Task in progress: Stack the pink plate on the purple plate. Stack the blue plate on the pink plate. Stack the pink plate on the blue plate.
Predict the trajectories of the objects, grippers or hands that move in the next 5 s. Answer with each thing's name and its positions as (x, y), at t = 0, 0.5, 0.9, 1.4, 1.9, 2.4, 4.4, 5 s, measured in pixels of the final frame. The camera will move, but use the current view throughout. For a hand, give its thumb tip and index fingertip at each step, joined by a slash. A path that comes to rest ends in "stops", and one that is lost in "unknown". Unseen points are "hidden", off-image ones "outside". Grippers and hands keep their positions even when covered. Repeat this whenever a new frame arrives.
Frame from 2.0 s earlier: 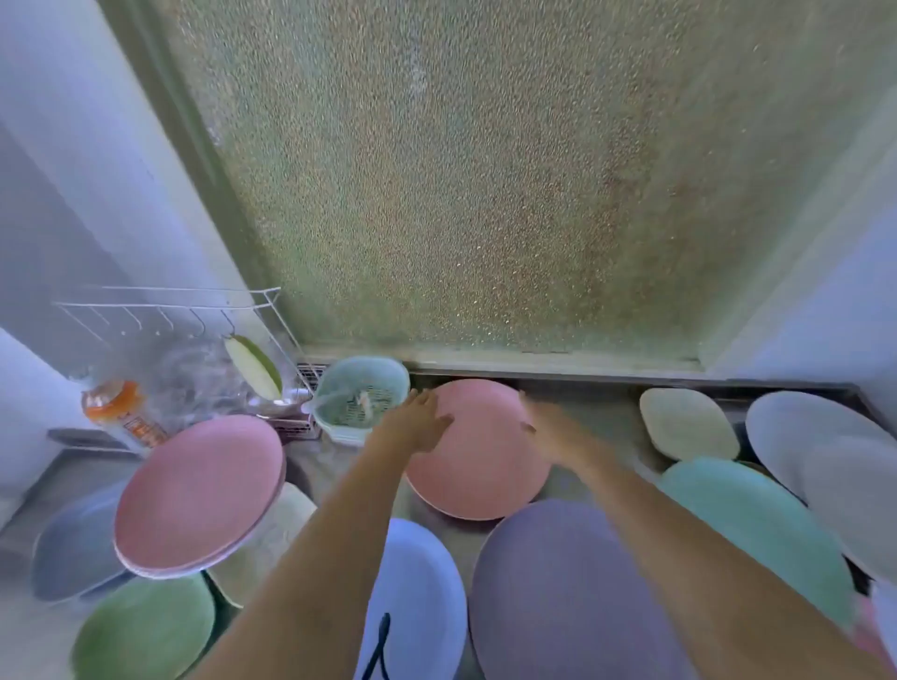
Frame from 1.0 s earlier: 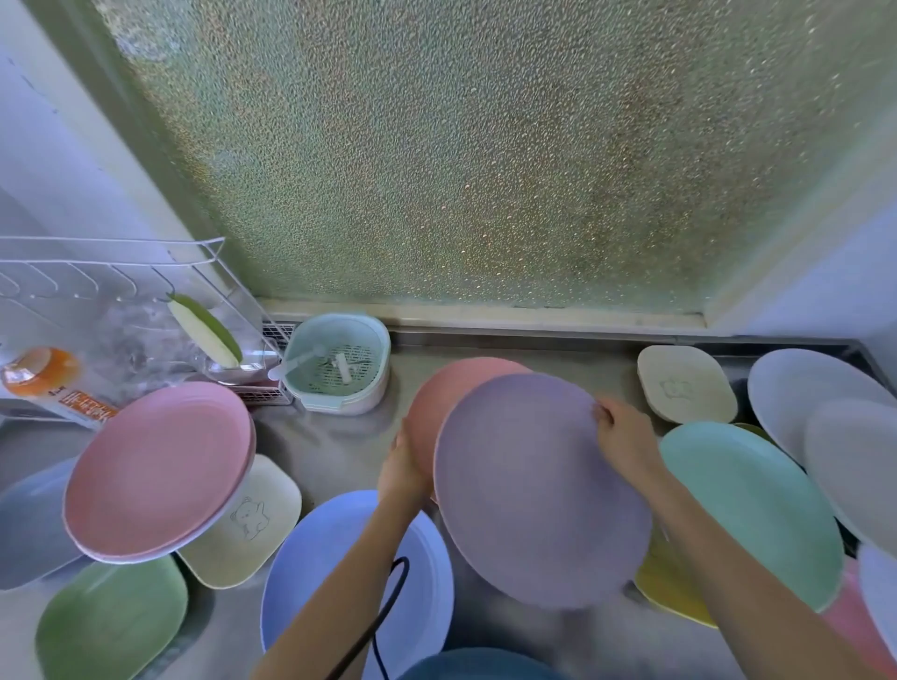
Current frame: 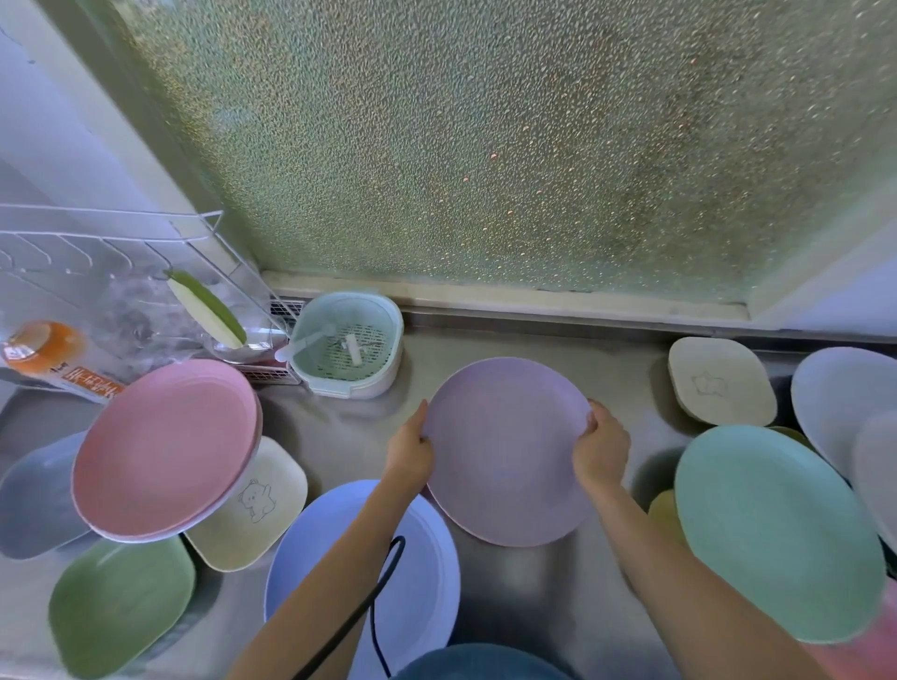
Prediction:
blue round plate: (362, 580) (362, 580) (362, 580) (361, 600) (380, 579) (516, 461) (450, 495) (450, 495)
pink round plate: (165, 449) (165, 449) (165, 449) (165, 449) (165, 449) (165, 449) (167, 448) (188, 445)
left hand: (420, 442)/(430, 413) (433, 432)/(433, 383) (442, 431)/(431, 388) (321, 528)/(323, 479) (303, 559)/(282, 512) (422, 446)/(416, 412) (89, 541)/(101, 512) (102, 524)/(81, 486)
right hand: (598, 419)/(581, 410) (592, 435)/(597, 390) (588, 434)/(588, 385) (439, 586)/(439, 549) (453, 522)/(437, 482) (595, 449)/(591, 418) (241, 447)/(257, 426) (271, 443)/(272, 395)

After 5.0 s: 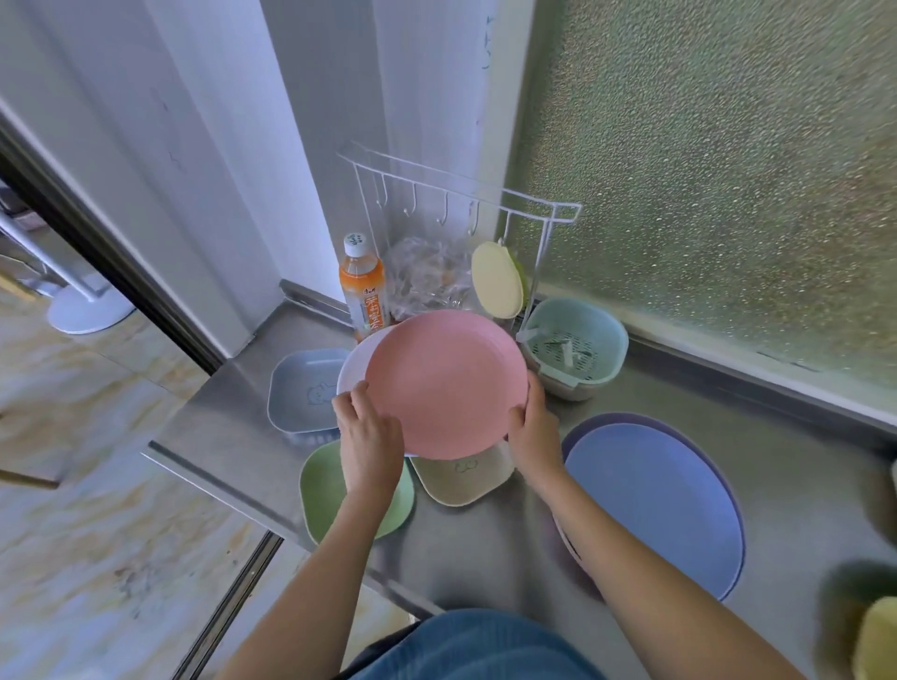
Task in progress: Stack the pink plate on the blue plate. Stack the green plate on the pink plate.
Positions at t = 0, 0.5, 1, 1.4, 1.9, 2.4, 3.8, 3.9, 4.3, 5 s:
pink round plate: (446, 384) (609, 473) (649, 515) (644, 507) (646, 503) (630, 495) (722, 549) (722, 549) (722, 549) hidden
mint green round plate: outside outside outside outside outside outside outside outside (760, 530) (735, 554)
left hand: (377, 423)/(369, 387) (520, 451)/(520, 478) (563, 486)/(551, 495) (556, 481)/(547, 487) (561, 476)/(552, 481) (537, 483)/(542, 477) (640, 500)/(639, 473) (645, 498)/(641, 464) (645, 481)/(633, 457) (640, 486)/(652, 443)
right hand: (515, 406)/(522, 366) (699, 511)/(702, 466) (740, 542)/(755, 501) (740, 516)/(714, 530) (732, 526)/(749, 493) (722, 514)/(732, 479) outside (883, 608)/(869, 596) (719, 604)/(710, 593) (762, 603)/(783, 560)

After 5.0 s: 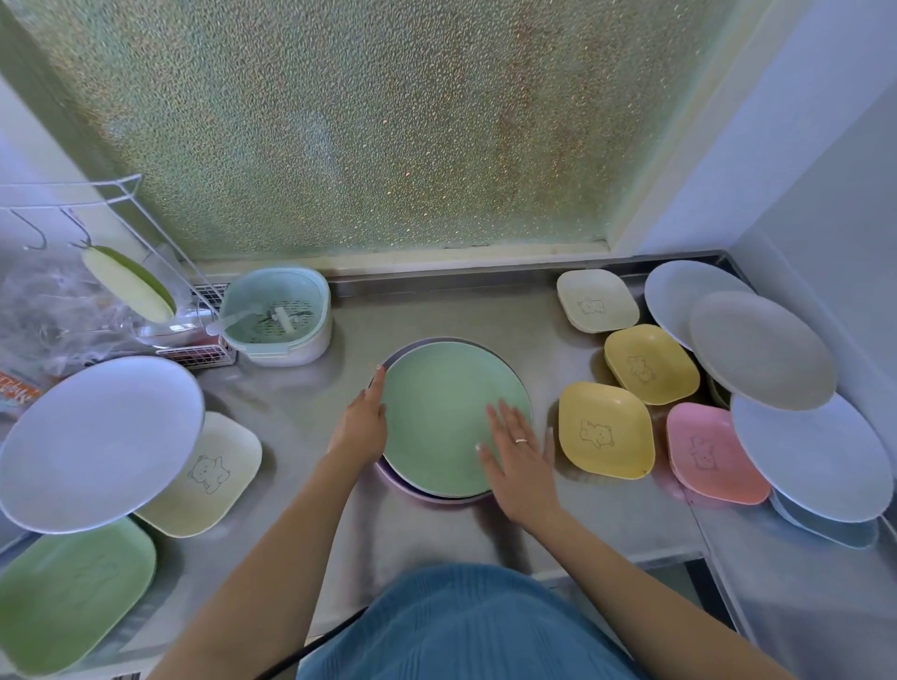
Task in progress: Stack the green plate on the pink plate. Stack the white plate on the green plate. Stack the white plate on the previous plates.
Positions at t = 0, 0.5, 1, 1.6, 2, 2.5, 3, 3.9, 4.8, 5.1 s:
mint green round plate: (455, 419) (459, 417) (489, 419) (489, 419) (489, 419) (489, 419) hidden hidden hidden hidden
off-white beige round plate: (762, 349) (762, 349) (762, 349) (749, 340) (526, 342) (493, 402) (496, 414) stops
white round plate: (701, 306) (701, 306) (701, 306) (701, 306) (701, 306) (701, 306) (701, 306) (701, 306) (691, 314) (672, 307)
left hand: (378, 407)/(377, 365) (389, 404)/(387, 364) (469, 372)/(467, 333) (502, 381)/(499, 350) (429, 352)/(435, 358) (410, 414)/(402, 397) (409, 422)/(404, 398) (437, 386)/(419, 354) (528, 350)/(522, 330) (531, 338)/(520, 318)
right hand: (482, 444)/(488, 403) (531, 435)/(520, 384) (646, 383)/(661, 354) (707, 385)/(693, 365) (546, 414)/(519, 400) (522, 480)/(495, 471) (521, 486)/(503, 487) (578, 404)/(568, 379) (700, 348)/(690, 335) (694, 324)/(689, 310)

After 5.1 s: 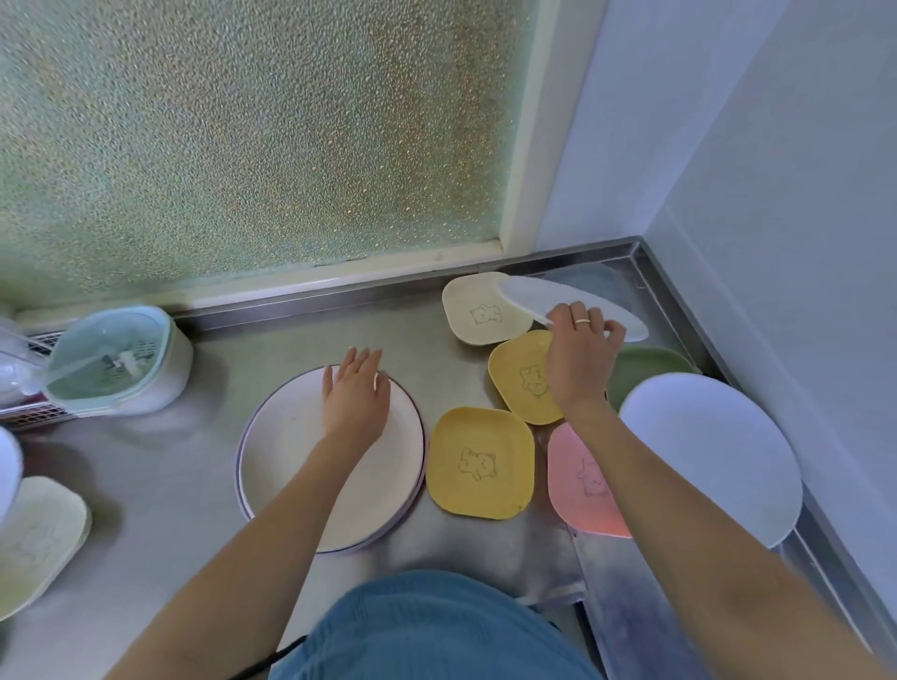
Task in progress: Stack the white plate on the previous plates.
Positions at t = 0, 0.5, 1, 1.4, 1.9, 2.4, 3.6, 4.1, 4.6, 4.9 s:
white round plate: (572, 308) (341, 418) (325, 462) (327, 461) (327, 458) (326, 458) (326, 458) hidden hidden hidden
white round plate: (711, 460) (711, 460) (711, 460) (711, 460) (711, 460) (711, 460) (431, 414) (322, 455) (329, 455) (332, 454)
left hand: (378, 367)/(375, 344) (249, 405)/(260, 411) (239, 475)/(232, 444) (240, 460)/(253, 458) (237, 458)/(251, 449) (402, 439)/(401, 396) (338, 376)/(352, 393) (223, 457)/(225, 478) (237, 446)/(238, 445) (238, 433)/(250, 401)
right hand: (564, 336)/(557, 320) (384, 467)/(367, 473) (366, 528)/(363, 515) (392, 447)/(415, 396) (398, 441)/(414, 391) (562, 450)/(590, 421) (443, 482)/(416, 467) (360, 530)/(322, 517) (388, 463)/(378, 432) (408, 412)/(415, 385)

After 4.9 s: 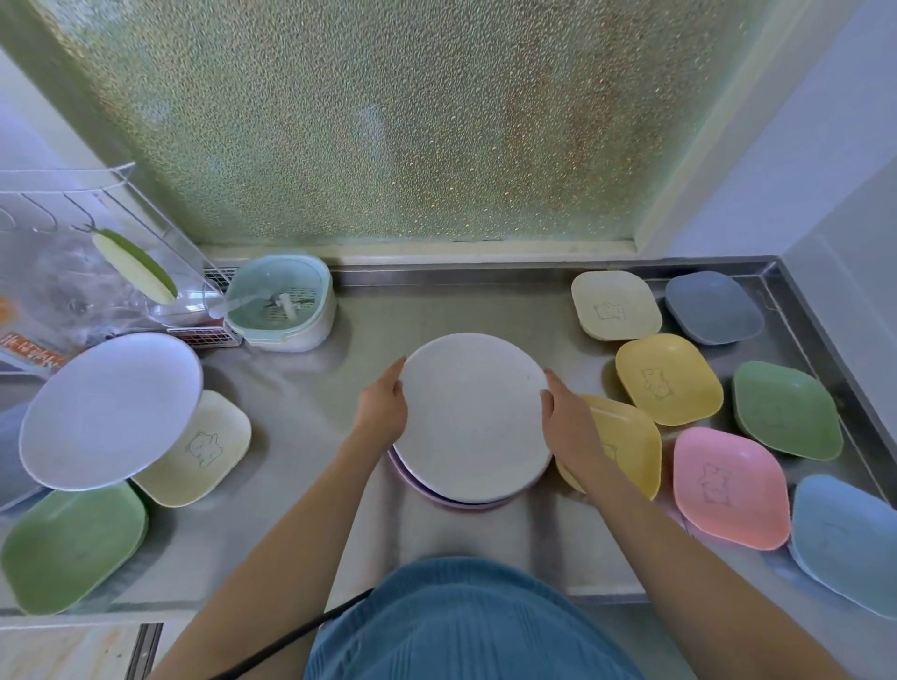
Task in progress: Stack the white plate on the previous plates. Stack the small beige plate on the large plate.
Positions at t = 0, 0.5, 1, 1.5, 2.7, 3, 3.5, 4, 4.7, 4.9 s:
white round plate: (471, 416) (450, 418) (335, 437) (309, 448) (309, 448) (309, 448) (309, 448) hidden hidden hidden
white round plate: (111, 411) (111, 411) (111, 411) (111, 411) (128, 402) (202, 388) (307, 431) (329, 445) stops
left hand: (393, 381)/(400, 356) (365, 394)/(374, 367) (245, 424)/(259, 397) (218, 406)/(235, 402) (63, 467)/(58, 467) (119, 428)/(126, 428) (215, 427)/(206, 468) (237, 442)/(236, 486) (149, 483)/(158, 483) (117, 500)/(123, 502)
right hand: (545, 390)/(550, 367) (522, 382)/(517, 361) (413, 394)/(407, 370) (371, 393)/(370, 358) (204, 403)/(213, 349) (280, 390)/(296, 344) (387, 403)/(397, 389) (407, 415)/(412, 401) (285, 431)/(259, 423) (189, 489)/(176, 482)

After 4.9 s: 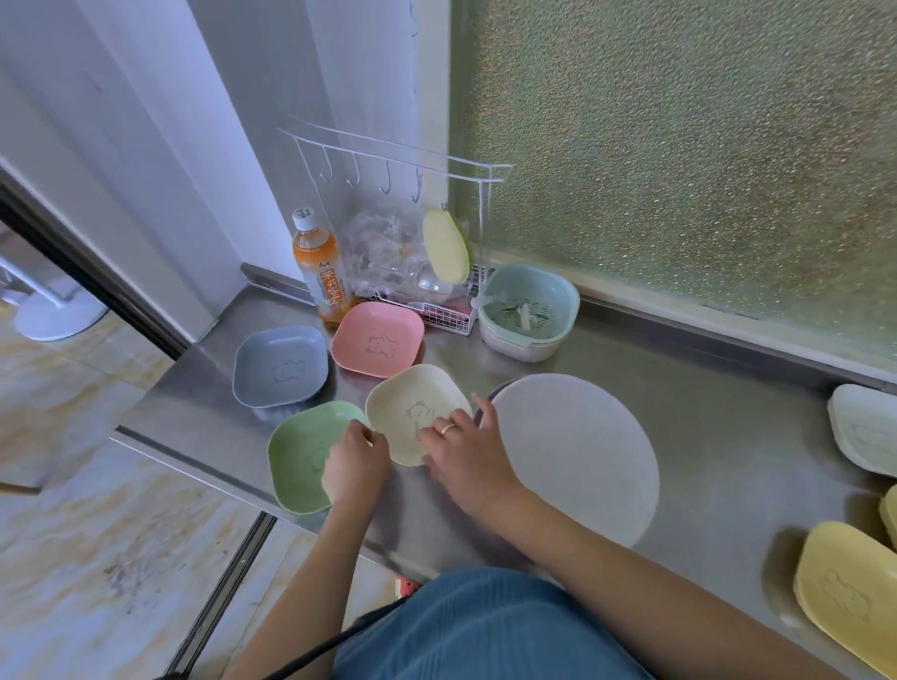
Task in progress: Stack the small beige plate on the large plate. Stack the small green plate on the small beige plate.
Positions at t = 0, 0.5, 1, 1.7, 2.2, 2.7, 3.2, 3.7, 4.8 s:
small beige square bear plate: (419, 414) (417, 408) (433, 361) (562, 446) (570, 453) (575, 463) hidden hidden hidden
small green square bear plate: (321, 456) (323, 453) (332, 456) (383, 453) (444, 419) (553, 426) (571, 454) (577, 454) (560, 445)
left hand: (371, 438)/(369, 441) (367, 466)/(351, 466) (399, 458)/(380, 474) (433, 460)/(427, 464) (490, 458)/(483, 459) (561, 499)/(566, 490) (583, 517)/(555, 500) (543, 455)/(518, 405) (477, 422)/(495, 399)
right hand: (438, 455)/(430, 444) (412, 440)/(408, 446) (451, 408)/(437, 400) (602, 512)/(584, 513) (622, 489)/(601, 458) (608, 433)/(608, 401) (624, 449)/(635, 405) (626, 444)/(630, 403) (633, 421)/(618, 392)

